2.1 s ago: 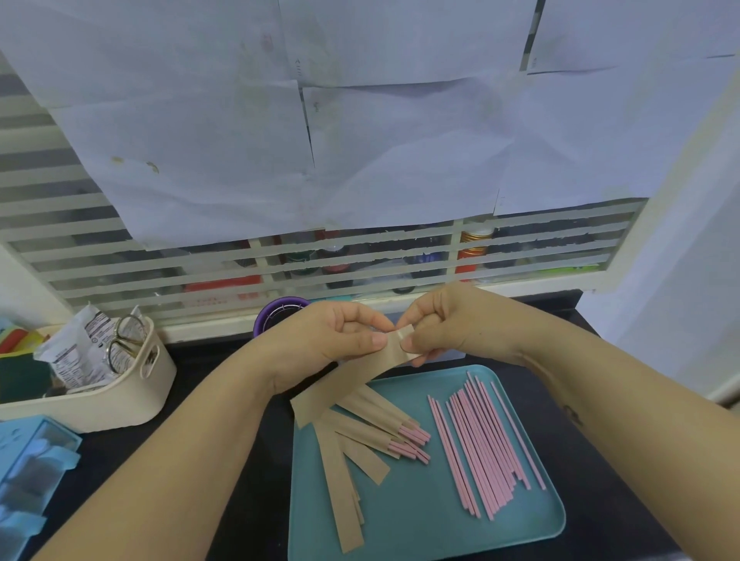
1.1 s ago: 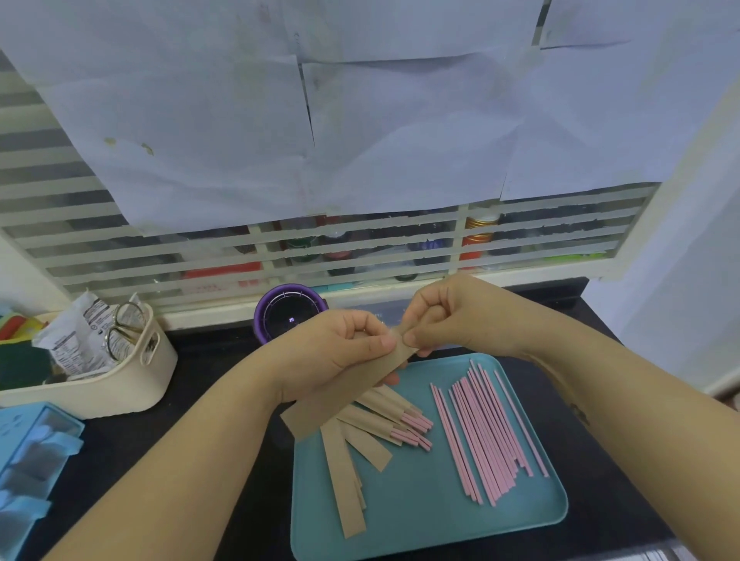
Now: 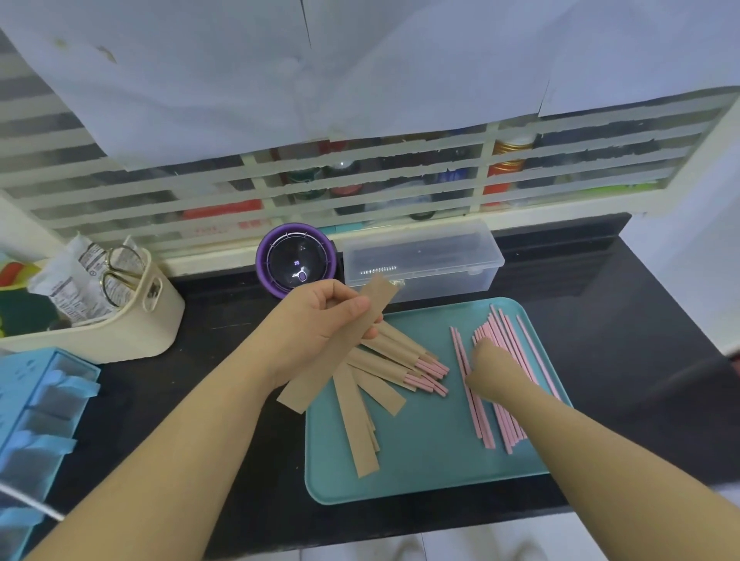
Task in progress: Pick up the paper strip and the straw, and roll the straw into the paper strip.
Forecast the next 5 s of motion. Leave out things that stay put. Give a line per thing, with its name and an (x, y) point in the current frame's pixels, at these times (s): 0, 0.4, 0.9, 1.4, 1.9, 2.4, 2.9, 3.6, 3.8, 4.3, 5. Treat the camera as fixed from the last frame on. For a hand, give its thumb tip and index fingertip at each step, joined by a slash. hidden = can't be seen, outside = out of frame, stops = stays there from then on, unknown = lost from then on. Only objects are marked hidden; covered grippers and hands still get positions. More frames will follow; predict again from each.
brown paper sleeve: (339, 345) (338, 313) (337, 285) (370, 283) (369, 293) (373, 312) (375, 302) (377, 312) (376, 315) (379, 324) (376, 305)
pink straw: (476, 387) (471, 223) (502, 73) (478, 91) (487, 106) (480, 77) (479, 105) (456, 145) (441, 175) (436, 201) (384, 243)
left hand: (370, 298)/(373, 305) (364, 267)/(368, 275) (360, 229)/(369, 232) (387, 239)/(402, 227) (389, 242)/(401, 235) (397, 244)/(412, 247) (402, 249)/(410, 251) (415, 257)/(427, 265) (421, 259)/(430, 261) (429, 266)/(434, 266) (405, 241)/(416, 241)
right hand: (475, 372)/(476, 353) (456, 212)/(441, 192) (446, 118)/(429, 103) (449, 112)/(437, 118) (441, 131)/(453, 117) (421, 140)/(425, 122) (438, 135)/(444, 127) (419, 181)/(433, 178) (408, 191)/(435, 199) (452, 154)/(463, 89) (394, 205)/(381, 164)

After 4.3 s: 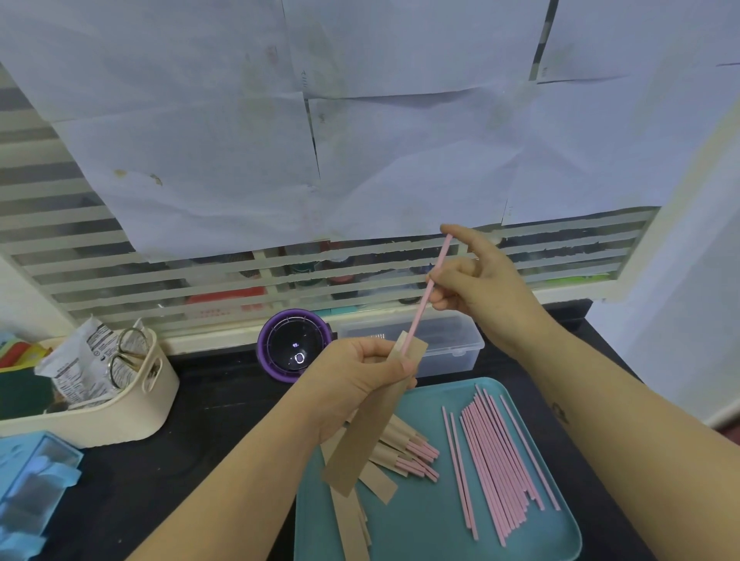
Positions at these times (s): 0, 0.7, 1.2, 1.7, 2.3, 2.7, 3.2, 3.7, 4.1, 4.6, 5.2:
brown paper sleeve: (373, 414) (369, 399) (356, 442) (344, 446) (357, 426) (354, 435) (364, 445) (367, 440) (354, 434) (383, 408) (396, 418)
pink straw: (420, 309) (379, 343) (363, 375) (354, 378) (370, 353) (379, 350) (393, 351) (385, 344) (388, 371) (421, 426) (430, 442)
pink straw: (464, 474) (464, 474) (463, 473) (454, 449) (433, 292) (413, 299) (412, 318) (389, 349) (394, 375) (424, 422) (433, 440)
brown paper sleeve: (376, 481) (376, 481) (376, 481) (376, 481) (376, 481) (376, 481) (376, 481) (376, 481) (376, 481) (376, 481) (368, 465)
left hand: (415, 362)/(419, 362) (395, 338)/(404, 339) (374, 388)/(380, 384) (365, 394)/(371, 390) (377, 381)/(382, 370) (385, 382)/(389, 368) (395, 384)/(402, 373) (389, 377)/(399, 365) (393, 390)/(401, 376) (331, 466)/(342, 447) (360, 470)/(371, 452)
right hand: (431, 271)/(437, 224) (386, 311)/(376, 277) (463, 463)/(463, 460) (458, 437)/(453, 421) (412, 301)/(394, 310) (398, 308)/(386, 320) (416, 279)/(429, 235) (389, 342)/(384, 299) (398, 354)/(395, 349) (427, 431)/(428, 430) (455, 461)/(453, 447)

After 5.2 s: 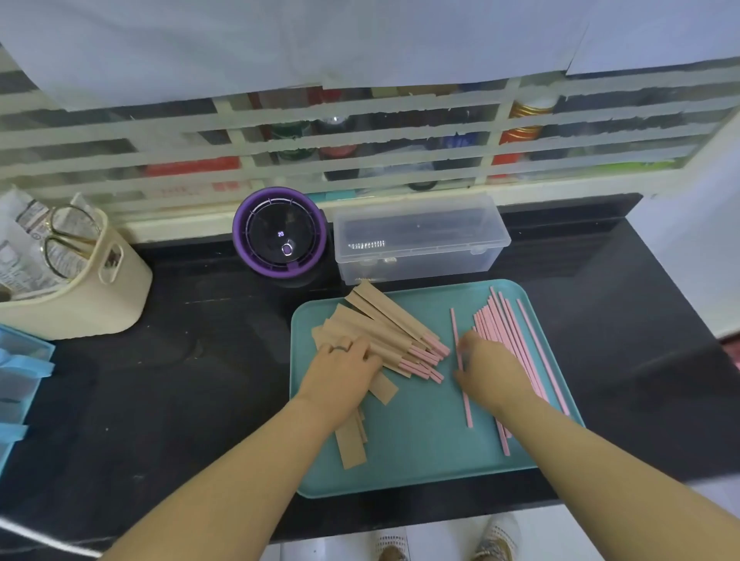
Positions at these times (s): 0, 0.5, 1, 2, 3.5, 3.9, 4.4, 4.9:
pink straw: (461, 368) (468, 368) (469, 347) (464, 202) (573, 161) (568, 170) (545, 200) (550, 164)
left hand: (359, 369)/(371, 353) (361, 371)/(374, 364) (378, 373)/(383, 370) (417, 216)/(430, 250) (427, 277)/(449, 248) (418, 266)/(426, 240) (404, 265)/(414, 241) (415, 281)/(428, 253)
right hand: (463, 364)/(462, 350) (464, 363)/(463, 346) (463, 346)/(454, 342) (399, 234)/(376, 227) (510, 163)/(495, 176) (482, 192)/(465, 193) (449, 221)/(426, 233) (463, 205)/(448, 217)

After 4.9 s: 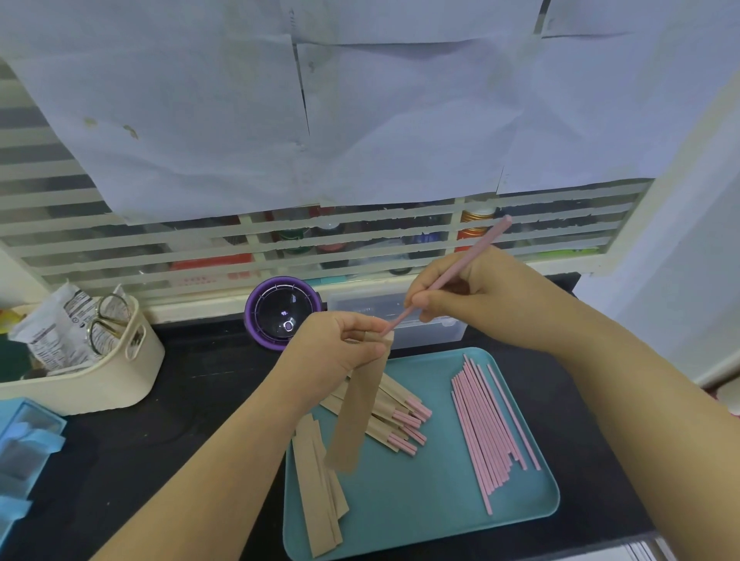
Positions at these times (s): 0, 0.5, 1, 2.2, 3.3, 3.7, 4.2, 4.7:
brown paper sleeve: (360, 400) (367, 416) (372, 413) (369, 399) (369, 408) (366, 411) (375, 389) (382, 389)
pink straw: (446, 275) (445, 280) (447, 273) (442, 324) (444, 279) (437, 271) (441, 284) (455, 265)
left hand: (388, 347)/(395, 326) (407, 369)/(417, 342) (404, 367)/(414, 343) (382, 339)/(381, 326) (402, 369)/(403, 348) (405, 360)/(408, 330) (391, 329)/(388, 315) (389, 330)/(390, 316)
right hand: (410, 295)/(402, 302) (427, 295)/(421, 298) (429, 286)/(423, 290) (388, 326)/(378, 330) (410, 318)/(405, 321) (412, 316)/(408, 320) (394, 311)/(392, 313) (401, 296)/(401, 296)

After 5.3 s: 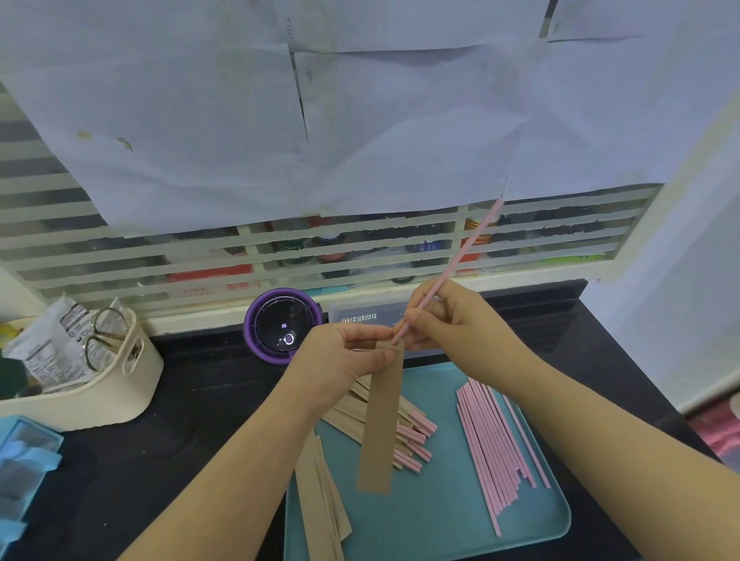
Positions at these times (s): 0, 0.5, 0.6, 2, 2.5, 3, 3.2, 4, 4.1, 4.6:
brown paper sleeve: (382, 418) (370, 417) (368, 419) (383, 432) (374, 462) (380, 467) (377, 458) (365, 439) (368, 439) (392, 462)
pink straw: (449, 271) (442, 278) (442, 282) (391, 330) (360, 361) (331, 423) (320, 409) (387, 334) (391, 330) (406, 334)
pink straw: hidden hidden hidden hidden hidden (473, 461) (473, 456) (458, 260) (458, 264) (431, 286)
left hand: (396, 354)/(401, 330) (396, 358)/(396, 326) (394, 359)/(387, 320) (403, 355)/(405, 328) (376, 371)/(375, 340) (349, 402)/(352, 398) (346, 425)/(339, 397) (382, 361)/(393, 350) (385, 360)/(398, 345) (402, 366)/(415, 349)
right hand: (404, 312)/(404, 313) (407, 316)/(403, 319) (409, 319)/(403, 320) (382, 313)/(375, 280) (457, 406)/(456, 412) (465, 452)/(475, 452) (465, 445)/(475, 447) (441, 274)/(421, 277) (439, 273)/(421, 279) (411, 306)/(401, 296)

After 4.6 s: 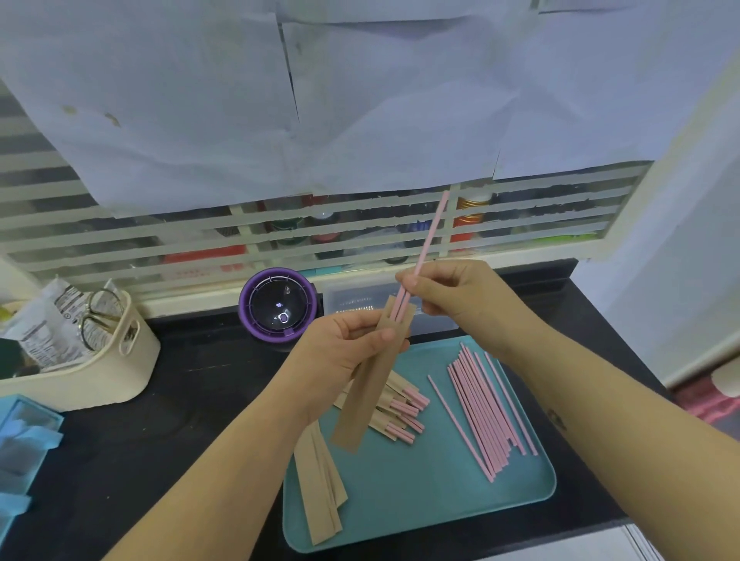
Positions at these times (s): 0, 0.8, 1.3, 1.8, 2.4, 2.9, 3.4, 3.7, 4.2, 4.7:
brown paper sleeve: (372, 375) (370, 361) (341, 374) (349, 385) (350, 379) (376, 381) stops
pink straw: (398, 304) (386, 299) (395, 354) (419, 401) (414, 395) hidden hidden hidden hidden hidden
pink straw: (422, 258) (392, 302) (398, 358) (420, 397) (416, 391) hidden hidden hidden hidden hidden
brown paper sleeve: (314, 484) (314, 484) (314, 484) (314, 484) (291, 463) (277, 467) (307, 418) (365, 335) (374, 291) (368, 274)
left hand: (393, 335)/(406, 319) (383, 333)/(397, 318) (343, 351)/(351, 328) (322, 455)/(301, 433) (297, 439)/(293, 458) (308, 422)/(293, 434) (364, 360)/(349, 367) (348, 344)/(366, 334) (349, 306)/(355, 313) (310, 279)/(325, 277)
right hand: (402, 277)/(392, 269) (398, 303)/(385, 264) (404, 342)/(402, 344) (418, 409)/(418, 408) (415, 398)/(414, 396) (402, 396)/(401, 395) (357, 334)/(354, 345) (413, 267)/(403, 275) (433, 268)/(427, 261) (446, 267)/(439, 275)

